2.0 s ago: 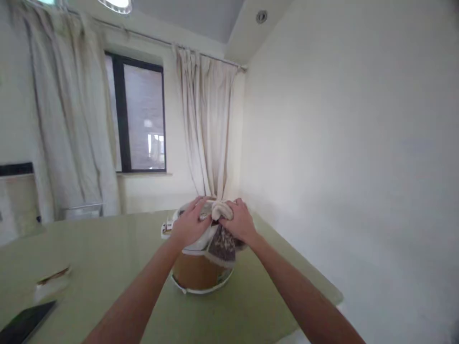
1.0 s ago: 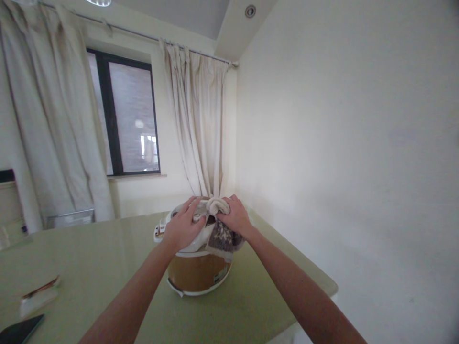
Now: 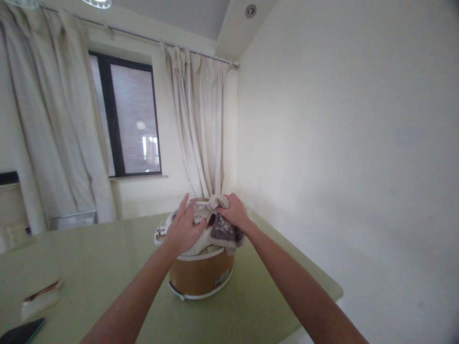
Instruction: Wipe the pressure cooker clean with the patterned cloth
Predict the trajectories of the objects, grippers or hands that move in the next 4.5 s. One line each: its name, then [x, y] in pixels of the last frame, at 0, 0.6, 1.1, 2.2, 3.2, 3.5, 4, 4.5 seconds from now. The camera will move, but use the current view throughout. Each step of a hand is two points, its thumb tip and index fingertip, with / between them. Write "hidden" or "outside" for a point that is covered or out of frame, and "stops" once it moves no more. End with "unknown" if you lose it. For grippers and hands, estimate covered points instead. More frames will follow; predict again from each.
patterned cloth: [224, 223] [220, 240] [222, 217] [225, 221] [224, 218] [220, 239] [224, 221] [223, 233]
right hand: [215, 208]/[219, 204] [213, 225]/[216, 211] [217, 204]/[221, 199] [215, 205]/[220, 202] [214, 205]/[220, 201] [213, 223]/[216, 211] [216, 204]/[219, 200] [215, 217]/[218, 210]

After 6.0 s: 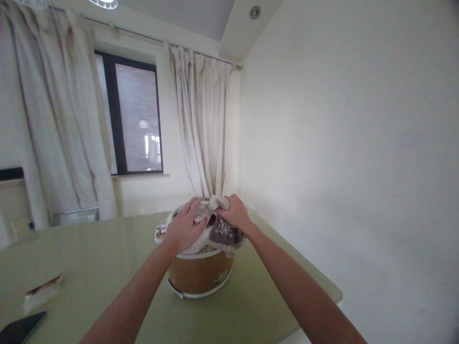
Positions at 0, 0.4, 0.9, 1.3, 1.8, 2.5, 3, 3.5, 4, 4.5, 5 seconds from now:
patterned cloth: [225, 226] [221, 228] [224, 216] [219, 236] [225, 216] [230, 216] [224, 215] [235, 233] [237, 215] [221, 219] [182, 198]
right hand: [215, 209]/[219, 204] [213, 212]/[218, 205] [217, 200]/[221, 197] [214, 216]/[217, 207] [223, 204]/[225, 201] [232, 207]/[233, 204] [219, 201]/[221, 199] [236, 215]/[237, 210] [230, 204]/[230, 203] [214, 204]/[217, 199] [185, 201]/[186, 200]

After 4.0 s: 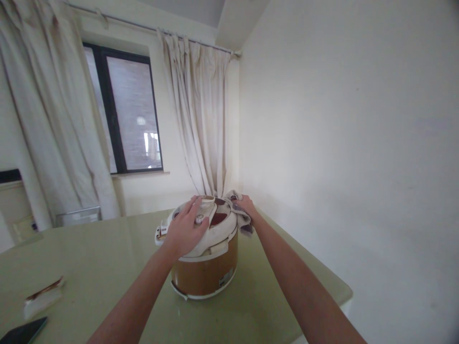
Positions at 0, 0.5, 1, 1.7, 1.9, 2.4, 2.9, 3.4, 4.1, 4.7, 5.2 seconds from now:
patterned cloth: [240, 212] [224, 217] [182, 197] [190, 218] [189, 217] [178, 222] [168, 210] [172, 225] [164, 226] [193, 215] [200, 218]
left hand: [204, 216]/[201, 199] [205, 217]/[201, 198] [206, 216]/[199, 198] [191, 215]/[188, 201] [196, 206]/[190, 206] [182, 223]/[179, 216] [175, 206]/[173, 211] [170, 232]/[165, 221] [166, 231]/[160, 225] [195, 207]/[191, 208] [211, 216]/[203, 205]
right hand: [233, 201]/[232, 200] [217, 202]/[219, 197] [186, 200]/[187, 199] [200, 178]/[197, 182] [200, 185]/[197, 195] [192, 196]/[195, 199] [190, 202]/[194, 199] [191, 200]/[195, 200] [190, 201]/[200, 195] [205, 186]/[205, 197] unknown

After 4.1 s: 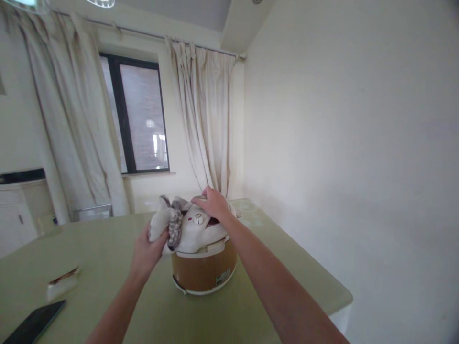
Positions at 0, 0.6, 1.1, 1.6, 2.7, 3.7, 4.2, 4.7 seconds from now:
patterned cloth: [168, 223] [194, 213] [200, 216] [195, 213] [204, 212] [195, 206] [220, 225] [187, 210]
left hand: [169, 227]/[164, 222] [195, 206]/[192, 207] [211, 215]/[204, 204] [202, 209]/[199, 206] [209, 214]/[206, 206] [197, 207]/[196, 203] [222, 224]/[220, 216] [190, 212]/[189, 205]
right hand: [192, 200]/[202, 195] [207, 186]/[207, 197] unknown

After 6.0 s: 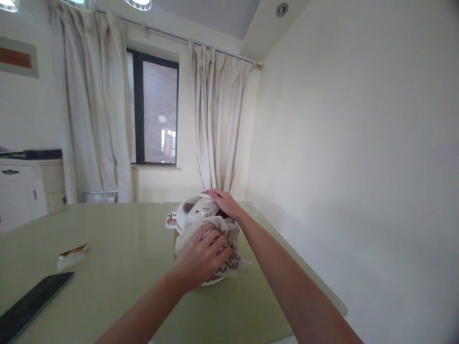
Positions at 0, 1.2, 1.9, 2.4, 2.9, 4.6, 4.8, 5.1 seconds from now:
patterned cloth: [219, 248] [165, 236] [173, 227] [179, 247] hidden [221, 186] [231, 197] [233, 205]
left hand: [224, 258]/[227, 250] [167, 217]/[174, 224] [176, 223]/[172, 218] [187, 247]/[178, 239] unknown
right hand: [208, 192]/[203, 192] [200, 196]/[204, 192] [199, 196]/[204, 192] [199, 195]/[205, 192] [199, 195]/[205, 192] [219, 216]/[240, 177] [233, 198]/[241, 171] [231, 210]/[232, 193]

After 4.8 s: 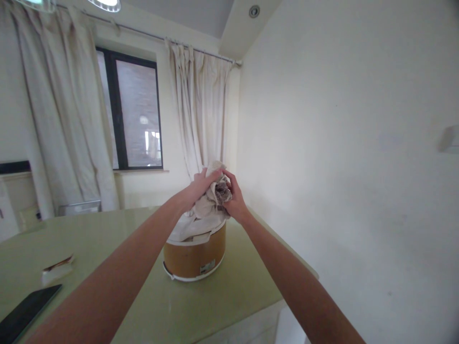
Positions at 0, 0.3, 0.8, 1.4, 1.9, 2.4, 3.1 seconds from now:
patterned cloth: [214, 193] [218, 201] [210, 189] [213, 199] [216, 200] [214, 191] [212, 193]
left hand: [217, 169]/[213, 173] [198, 198]/[197, 194] [198, 203]/[198, 191] [191, 207]/[196, 194] [193, 205]/[197, 194] [190, 202]/[196, 194] [189, 194]/[198, 195]
right hand: [215, 194]/[221, 169] [217, 206]/[217, 190] [209, 192]/[209, 187] [213, 198]/[215, 194] [211, 203]/[216, 196] [210, 189]/[215, 188] [209, 193]/[213, 191]

